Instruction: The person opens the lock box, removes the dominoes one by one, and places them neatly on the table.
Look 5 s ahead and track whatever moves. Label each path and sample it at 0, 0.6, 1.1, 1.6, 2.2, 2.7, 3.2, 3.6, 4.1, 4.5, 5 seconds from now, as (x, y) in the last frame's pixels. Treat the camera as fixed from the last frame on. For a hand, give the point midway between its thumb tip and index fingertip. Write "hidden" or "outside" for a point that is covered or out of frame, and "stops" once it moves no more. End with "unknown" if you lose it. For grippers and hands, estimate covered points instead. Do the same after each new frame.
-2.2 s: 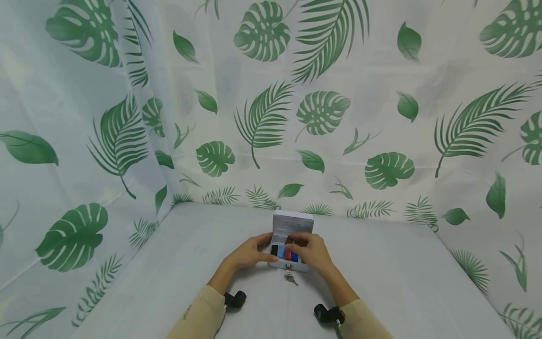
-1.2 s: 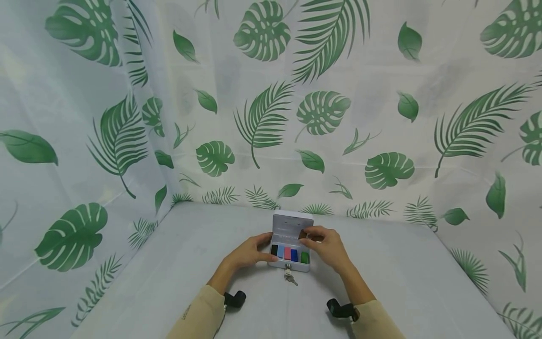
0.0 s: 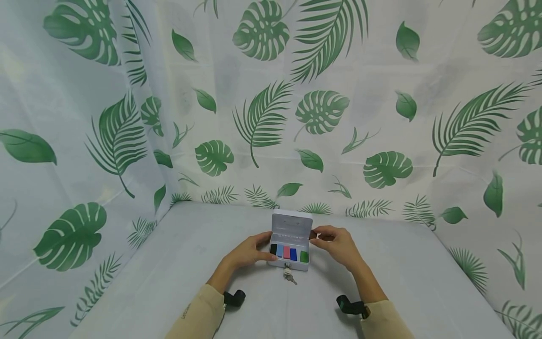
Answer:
brown domino: (313, 235) (321, 238) (324, 242) (319, 249) (317, 252) (317, 253) stops
right hand: (320, 236) (328, 237) (331, 242) (326, 249) (325, 252) (324, 255) (323, 255) (323, 255) (323, 254) (322, 246) (319, 242)

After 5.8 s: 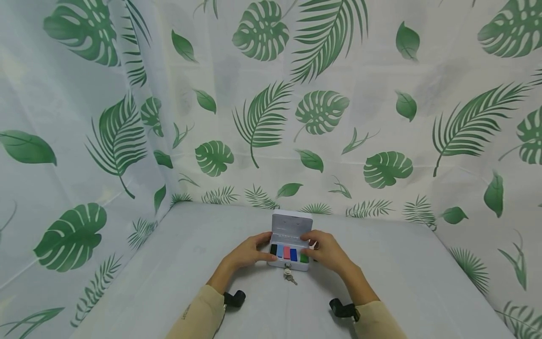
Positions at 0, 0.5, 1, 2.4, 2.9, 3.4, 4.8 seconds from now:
right hand: (310, 245) (308, 248) (307, 255) (307, 256) (306, 255) (306, 256) (306, 249)

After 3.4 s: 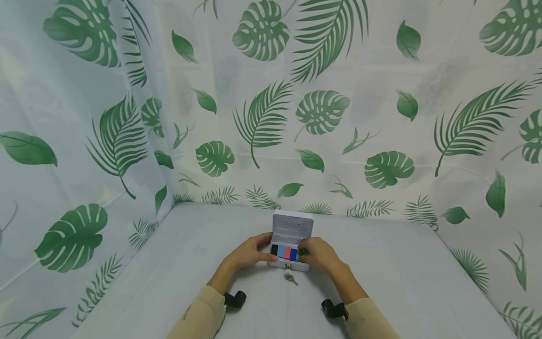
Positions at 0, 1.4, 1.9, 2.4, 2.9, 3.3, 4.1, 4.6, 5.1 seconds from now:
green domino: (303, 252) (303, 247) (305, 245) (309, 244) (314, 243) (318, 243) (320, 244) (321, 245) (322, 248)
right hand: (306, 256) (307, 249) (310, 246) (315, 244) (320, 242) (324, 241) (326, 243) (328, 245) (329, 247)

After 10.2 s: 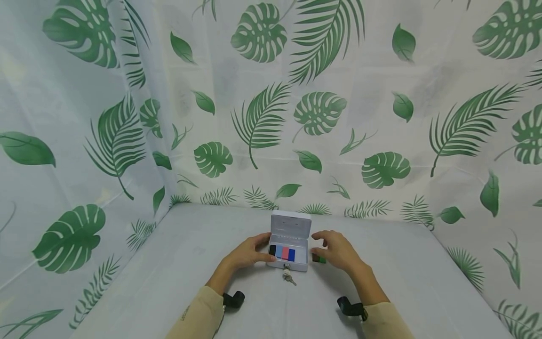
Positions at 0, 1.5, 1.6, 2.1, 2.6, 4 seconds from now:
right hand: (320, 243) (306, 246) (305, 246) (302, 248) (301, 249) (298, 252)

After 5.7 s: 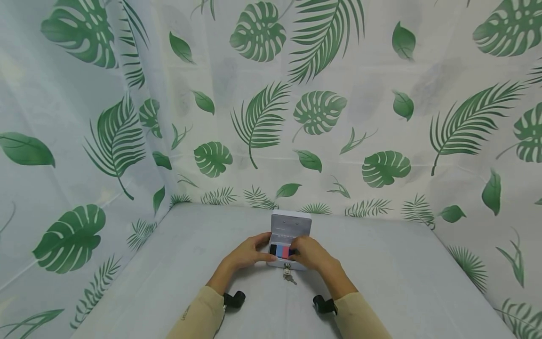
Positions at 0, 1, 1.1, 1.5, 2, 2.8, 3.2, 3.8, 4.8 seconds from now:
dark blue domino: (292, 252) (292, 252) (292, 252) (292, 251) (292, 249) (292, 245) (293, 243) (294, 241) (301, 240)
right hand: (298, 255) (298, 255) (297, 254) (297, 252) (298, 250) (299, 246) (300, 244) (303, 243) (308, 240)

